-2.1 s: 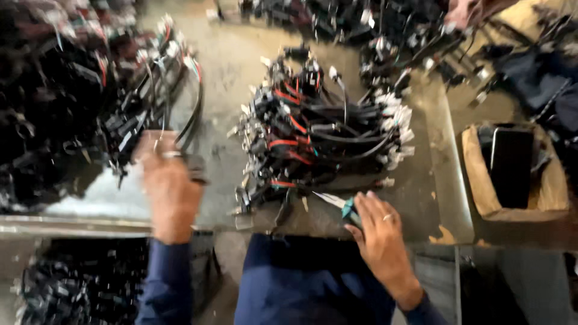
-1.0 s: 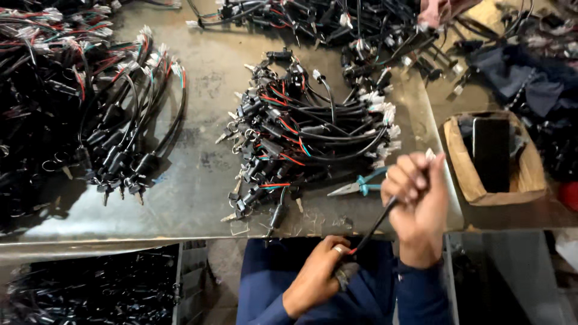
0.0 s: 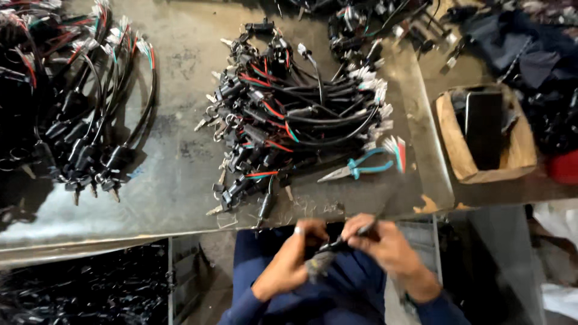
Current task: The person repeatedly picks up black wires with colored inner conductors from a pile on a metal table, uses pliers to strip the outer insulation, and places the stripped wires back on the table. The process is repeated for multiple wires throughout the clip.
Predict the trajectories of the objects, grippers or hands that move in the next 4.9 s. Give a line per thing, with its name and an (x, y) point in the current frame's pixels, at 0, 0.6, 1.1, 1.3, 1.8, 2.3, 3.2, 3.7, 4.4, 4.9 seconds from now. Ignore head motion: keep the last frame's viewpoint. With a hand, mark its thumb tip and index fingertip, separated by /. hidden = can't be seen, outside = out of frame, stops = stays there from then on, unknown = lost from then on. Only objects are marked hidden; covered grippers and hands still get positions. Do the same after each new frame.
teal-handled needle-nose pliers: (356, 169) (356, 169) (356, 169) (356, 169) (356, 169) (360, 174) (348, 249) (353, 245) (345, 251) (339, 258)
black key-switch cable with white connector: (368, 226) (375, 216) (337, 199) (345, 208) (380, 212) (329, 180) (359, 217) (338, 193) (335, 199) (346, 208)
left hand: (329, 259)/(327, 230) (328, 260)/(336, 238) (310, 238)/(311, 222) (317, 247)/(316, 228) (331, 244)/(332, 231) (306, 227)/(307, 220) (322, 249)/(325, 234) (320, 252)/(317, 233) (314, 258)/(307, 238) (303, 260)/(299, 233)
right hand: (347, 242)/(347, 238) (333, 246)/(337, 227) (321, 259)/(316, 236) (323, 267)/(317, 242) (336, 252)/(334, 243) (355, 190)/(363, 163) (349, 256)/(342, 236) (365, 258)/(353, 236) (353, 262)/(345, 244) (342, 270)/(340, 250)

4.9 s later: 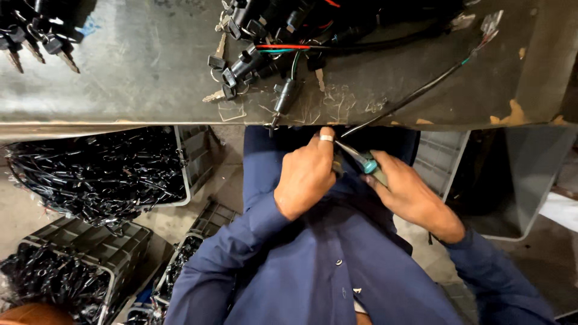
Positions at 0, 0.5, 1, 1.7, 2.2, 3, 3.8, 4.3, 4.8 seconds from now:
teal-handled needle-nose pliers: (368, 164) (372, 164) (376, 95) (398, 62) stops
black key-switch cable with white connector: (397, 105) (358, 118) hidden hidden hidden hidden hidden hidden hidden
black key-switch cable with loose red lead: hidden hidden hidden (473, 153) (482, 182) (449, 139) (436, 131) (457, 147) (427, 96)
left hand: (325, 161)/(325, 130) (291, 188)/(296, 157) outside (380, 183)/(395, 168) (372, 198)/(390, 181) (352, 170)/(362, 137) (344, 187)/(374, 154) (358, 179)/(376, 149) (354, 156)/(345, 134)
right hand: (367, 176)/(370, 155) (369, 167)/(368, 153) (393, 113)/(404, 80) outside outside (383, 164)/(382, 151) (370, 165)/(373, 159) (375, 162)/(383, 153) (369, 161)/(365, 143)

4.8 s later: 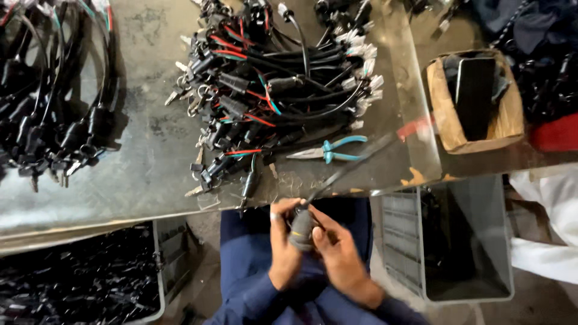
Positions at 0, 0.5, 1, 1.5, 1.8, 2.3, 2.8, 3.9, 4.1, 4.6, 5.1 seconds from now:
teal-handled needle-nose pliers: (330, 152) (330, 152) (330, 152) (330, 152) (330, 152) (355, 207) (336, 233) (334, 222) (333, 229) (337, 239) (339, 181)
black key-switch cable with loose red lead: (348, 170) (337, 180) (366, 187) (348, 169) (344, 164) (338, 154) (358, 196) (321, 172) (330, 179) (331, 193) (209, 231)
left hand: (310, 222)/(299, 206) (311, 225)/(310, 209) (336, 225)/(332, 208) (318, 213)/(309, 196) (316, 216)/(307, 201) (300, 204)/(298, 197) (314, 235)/(312, 217) (292, 232)/(286, 211) (289, 228)/(285, 211) (310, 244)/(314, 222) (195, 224)/(191, 211)
right hand: (322, 223)/(316, 210) (317, 243)/(311, 221) (330, 234)/(327, 222) (322, 197)/(321, 193) (318, 196)/(321, 179) (343, 227)/(346, 204) (343, 236)/(332, 215) (333, 232)/(330, 218) (330, 240)/(328, 224) (326, 246)/(318, 231) (346, 196)/(351, 175)

